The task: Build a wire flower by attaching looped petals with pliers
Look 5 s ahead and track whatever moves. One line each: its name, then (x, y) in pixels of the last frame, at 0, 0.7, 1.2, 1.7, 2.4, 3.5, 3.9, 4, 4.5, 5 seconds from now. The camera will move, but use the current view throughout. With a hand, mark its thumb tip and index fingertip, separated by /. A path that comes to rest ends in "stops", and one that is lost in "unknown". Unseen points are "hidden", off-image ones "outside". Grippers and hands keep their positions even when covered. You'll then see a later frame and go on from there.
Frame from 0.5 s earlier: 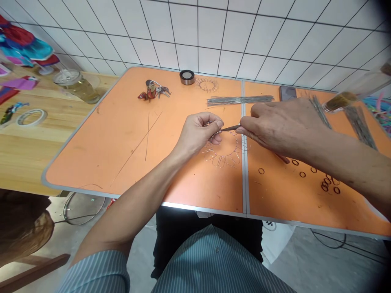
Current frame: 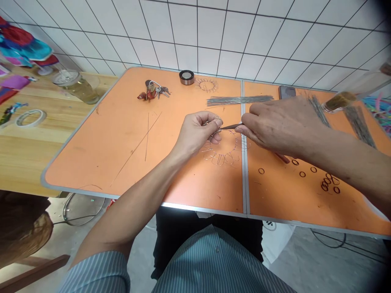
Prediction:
small needle-nose pliers: (236, 126) (234, 127) (234, 128) (234, 129) (235, 130) (236, 130) (242, 126) (244, 123) (236, 154) (238, 158)
right hand: (239, 127)/(253, 130) (236, 126)/(253, 131) (236, 126)/(252, 129) (236, 127)/(253, 135) (236, 126)/(253, 137) (237, 127)/(258, 140) (238, 125)/(265, 137) (242, 117)/(261, 135) (238, 150)/(243, 156) (232, 137)/(229, 138)

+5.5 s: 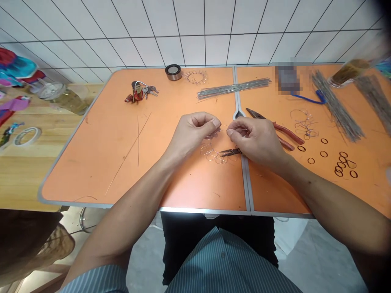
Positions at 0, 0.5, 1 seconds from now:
left hand: (225, 120)/(219, 128) (227, 117)/(224, 121) (227, 130)/(225, 124)

